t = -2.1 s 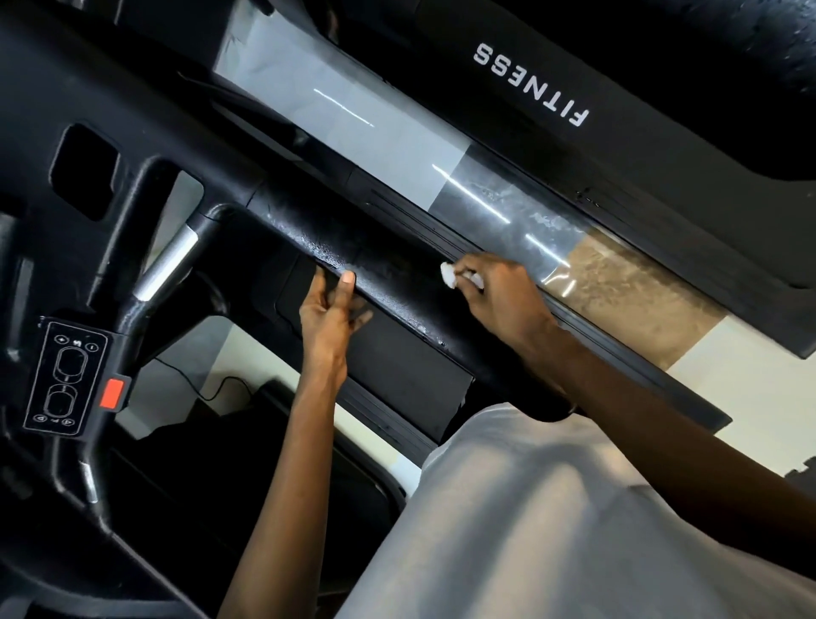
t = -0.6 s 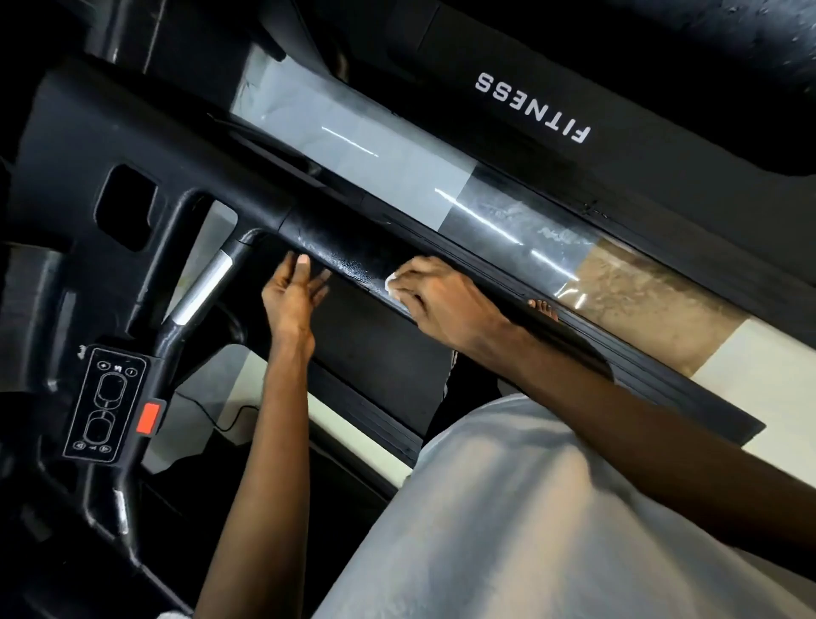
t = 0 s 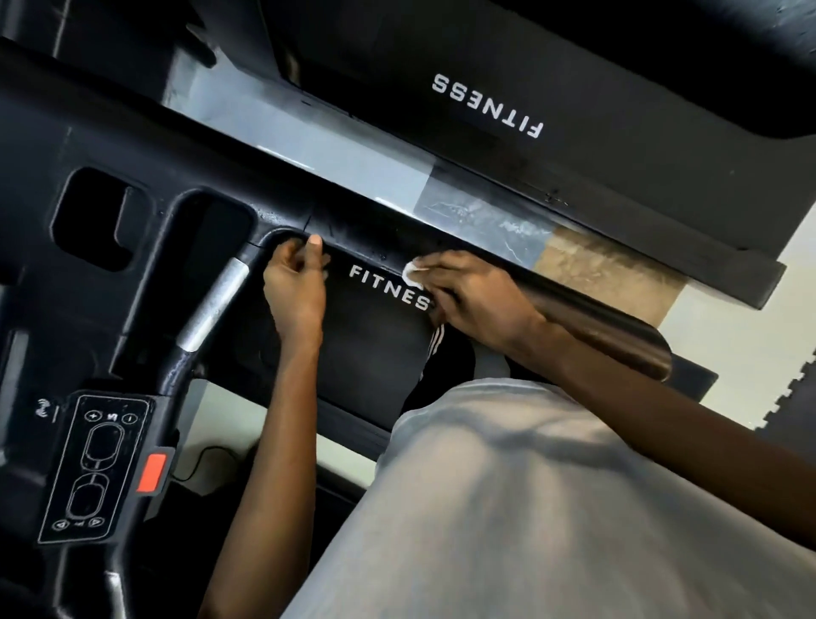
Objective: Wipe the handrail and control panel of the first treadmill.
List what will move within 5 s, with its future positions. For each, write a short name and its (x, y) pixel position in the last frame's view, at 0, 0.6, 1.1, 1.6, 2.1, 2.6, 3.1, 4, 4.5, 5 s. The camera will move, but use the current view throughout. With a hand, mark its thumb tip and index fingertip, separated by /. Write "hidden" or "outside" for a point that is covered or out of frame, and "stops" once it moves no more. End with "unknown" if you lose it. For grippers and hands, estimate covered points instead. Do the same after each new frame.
small white wipe: (412, 272) (364, 243) (362, 223) (368, 190) (401, 197) (354, 216) (350, 203) (278, 208) (311, 238) (413, 273)
left hand: (314, 238)/(309, 245) (315, 238)/(284, 204) (278, 245)/(238, 225) (295, 233)/(239, 227) (284, 240)/(244, 231) (275, 234)/(239, 232) (274, 233)/(238, 229) (274, 237)/(239, 226) (270, 246)/(239, 219) (274, 260)/(263, 223)
right hand: (434, 280)/(409, 272) (368, 293)/(375, 236) (373, 254)/(362, 225) (373, 213)/(370, 190) (400, 195)/(396, 201) (373, 256)/(357, 221) (356, 245)/(359, 201) (299, 248)/(285, 205) (334, 275)/(322, 233) (414, 311)/(432, 268)

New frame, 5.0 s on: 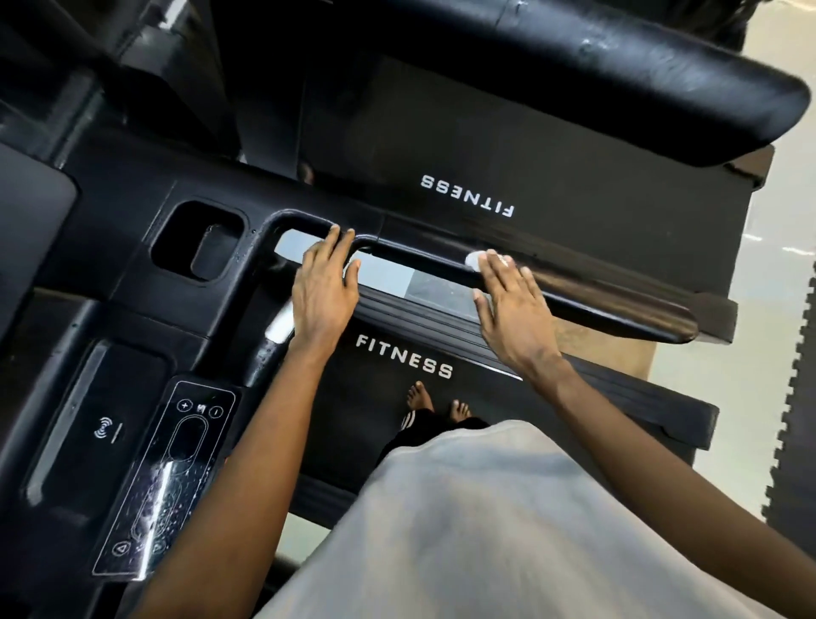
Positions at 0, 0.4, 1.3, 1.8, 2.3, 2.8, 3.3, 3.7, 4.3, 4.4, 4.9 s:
small white wipe: (476, 260) (483, 264) (641, 344) (630, 346) (635, 340) (575, 327) (601, 331) (586, 322) (500, 299) (501, 301) (455, 286)
left hand: (354, 261)/(345, 232) (390, 269)/(388, 239) (524, 293)/(544, 281) (521, 293)/(543, 279) (521, 299)/(545, 279) (476, 282)/(498, 264) (448, 273)/(470, 254) (441, 269)/(457, 248) (360, 270)/(371, 234) (346, 273)/(348, 234) (332, 284)/(317, 244)
right hand: (480, 291)/(489, 257) (494, 289)/(492, 264) (615, 344)/(614, 329) (653, 339)/(627, 331) (628, 329)/(629, 335) (604, 329)/(581, 326) (570, 324)/(593, 318) (576, 318)/(578, 320) (497, 304)/(502, 303) (498, 302)/(500, 300) (455, 287)/(460, 287)

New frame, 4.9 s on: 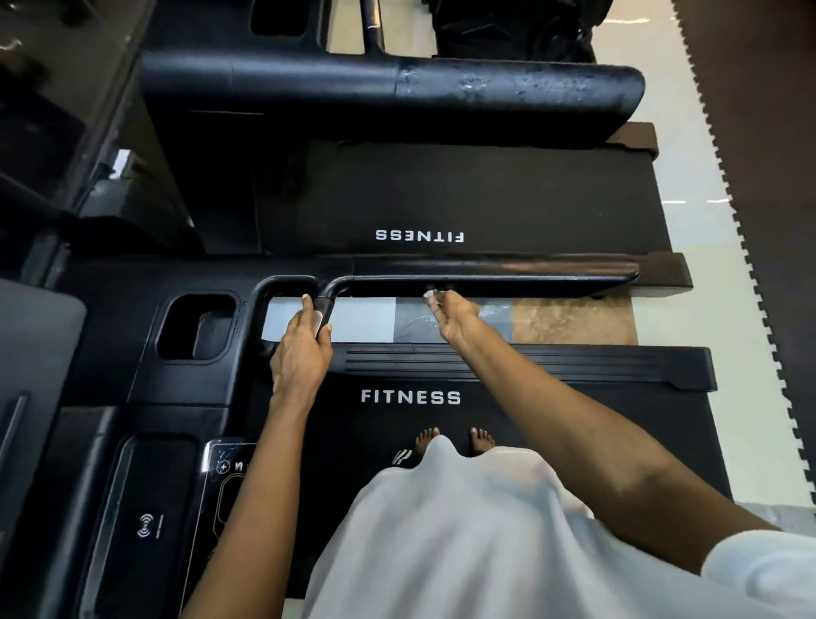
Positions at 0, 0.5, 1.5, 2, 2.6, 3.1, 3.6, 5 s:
small white wipe: (431, 297) (429, 293) hidden hidden (313, 281) (307, 289) (271, 276) (231, 289)
left hand: (325, 325)/(303, 296) (325, 326)/(302, 298) (324, 329)/(299, 307) (323, 328)/(295, 310) (315, 342)/(288, 332) (312, 350)/(285, 346) (312, 343)/(287, 343) (255, 364)/(211, 363)
right hand: (432, 299)/(436, 297) (443, 303)/(437, 294) (414, 302)/(377, 300) (379, 302)/(345, 298) (334, 276)/(319, 279) (340, 306)/(313, 288) (298, 294)/(281, 269) (263, 305)/(243, 281)

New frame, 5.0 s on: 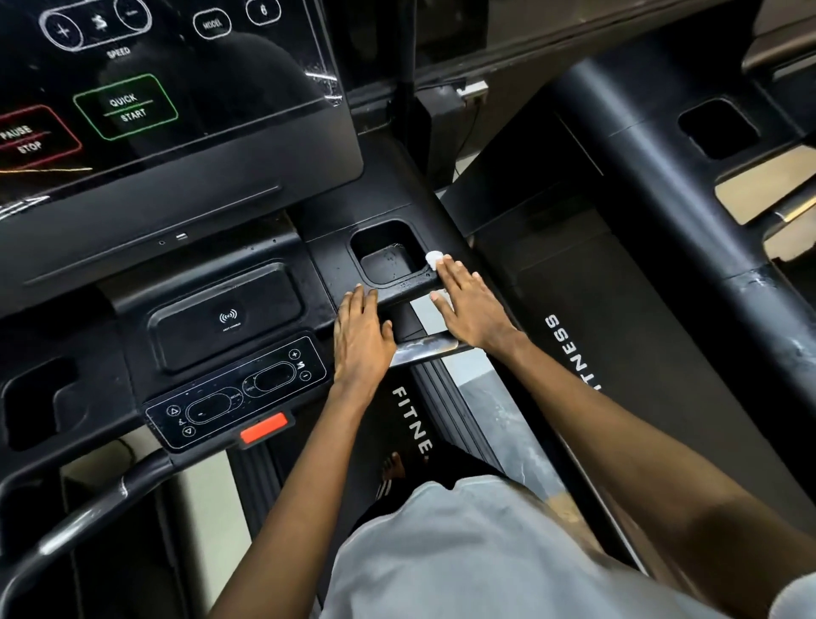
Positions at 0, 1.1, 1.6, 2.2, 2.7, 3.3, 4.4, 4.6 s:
small white wipe: (435, 259) (429, 205) (418, 192) (413, 260) (375, 273) (372, 252) (375, 276) (378, 278)
left hand: (385, 319)/(367, 284) (403, 294)/(387, 276) (403, 294)/(386, 275) (383, 305)/(341, 269) (362, 311)/(330, 285) (367, 306)/(342, 283) (422, 353)/(392, 346) (421, 353)/(394, 347)
right hand: (436, 293)/(446, 262) (430, 235)/(434, 210) (418, 228)/(418, 203) (436, 291)/(421, 264) (398, 304)/(384, 274) (379, 259)/(374, 261) (386, 278)/(381, 286) (389, 281)/(380, 284)

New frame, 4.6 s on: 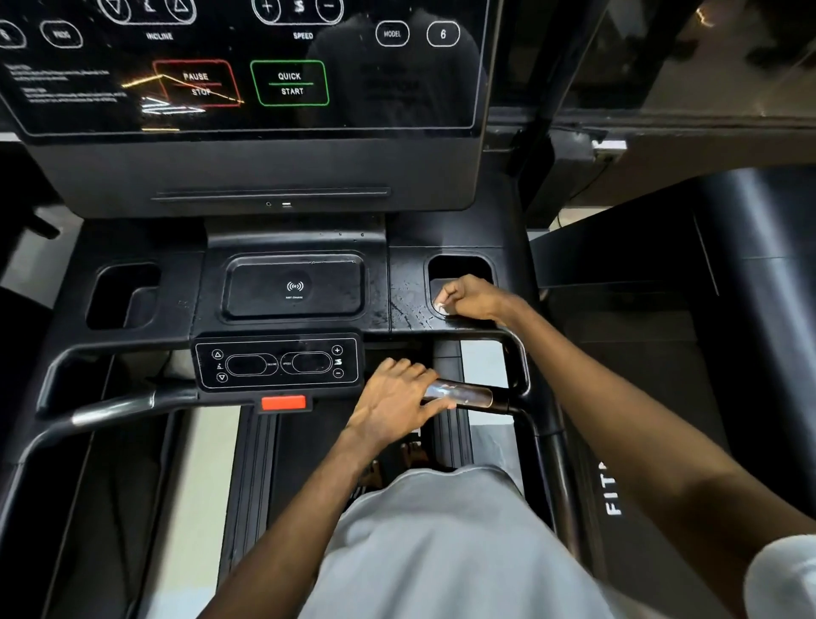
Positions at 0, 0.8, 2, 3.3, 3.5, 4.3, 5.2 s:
small white wipe: (441, 306) (447, 318) (464, 382) (411, 379) (371, 385) (369, 379) (274, 369)
left hand: (452, 399)/(428, 378) (435, 400)/(425, 374) (391, 400)/(393, 365) (343, 405)/(334, 321) (343, 405)/(334, 320) (259, 393)/(228, 319) (205, 407)/(203, 372)
right hand: (451, 314)/(441, 314) (458, 330)/(453, 324) (472, 400)/(468, 384) (422, 394)/(422, 382) (381, 402)/(376, 388) (368, 390)/(373, 383) (290, 383)/(289, 370)

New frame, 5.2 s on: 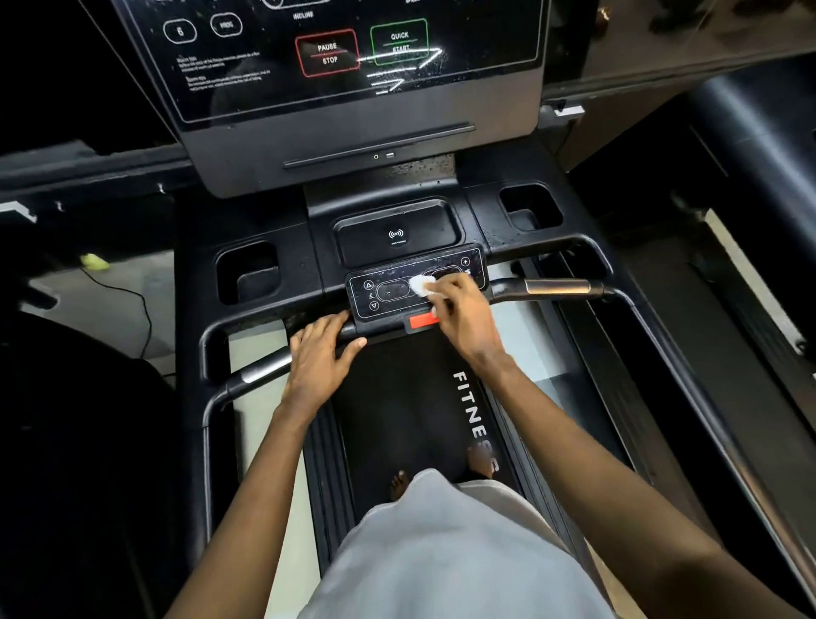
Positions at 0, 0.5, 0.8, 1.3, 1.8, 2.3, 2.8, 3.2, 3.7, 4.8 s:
small white wipe: (422, 285) (397, 286) (433, 257) (377, 301) (364, 300) (467, 279) (449, 263) (469, 283) (376, 326) (235, 373)
left hand: (363, 337)/(344, 316) (363, 337)/(345, 315) (365, 337)/(345, 313) (362, 337)/(343, 312) (326, 351)/(314, 326) (323, 352)/(313, 327) (322, 352)/(314, 327) (322, 352)/(314, 326) (304, 362)/(297, 334) (218, 418)/(189, 381)
right hand: (441, 291)/(434, 284) (400, 303)/(398, 293) (436, 268)/(429, 259) (390, 304)/(382, 301) (369, 308)/(365, 302) (469, 284)/(466, 277) (419, 294)/(451, 259) (458, 304)/(471, 285) (384, 332)/(377, 330) (243, 374)/(243, 370)

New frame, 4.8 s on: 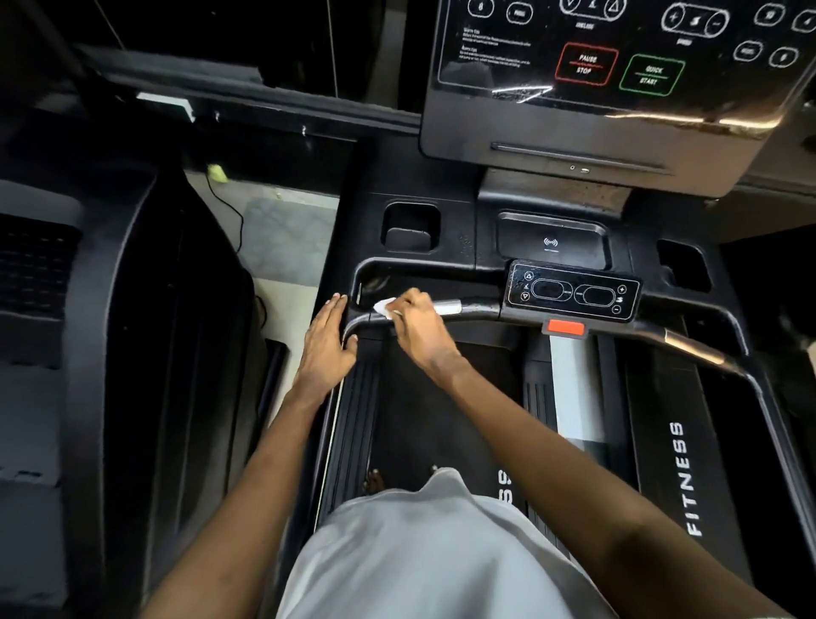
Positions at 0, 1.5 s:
small white wipe: (385, 306) (376, 335)
right hand: (394, 310)/(389, 307) (376, 336)/(372, 332)

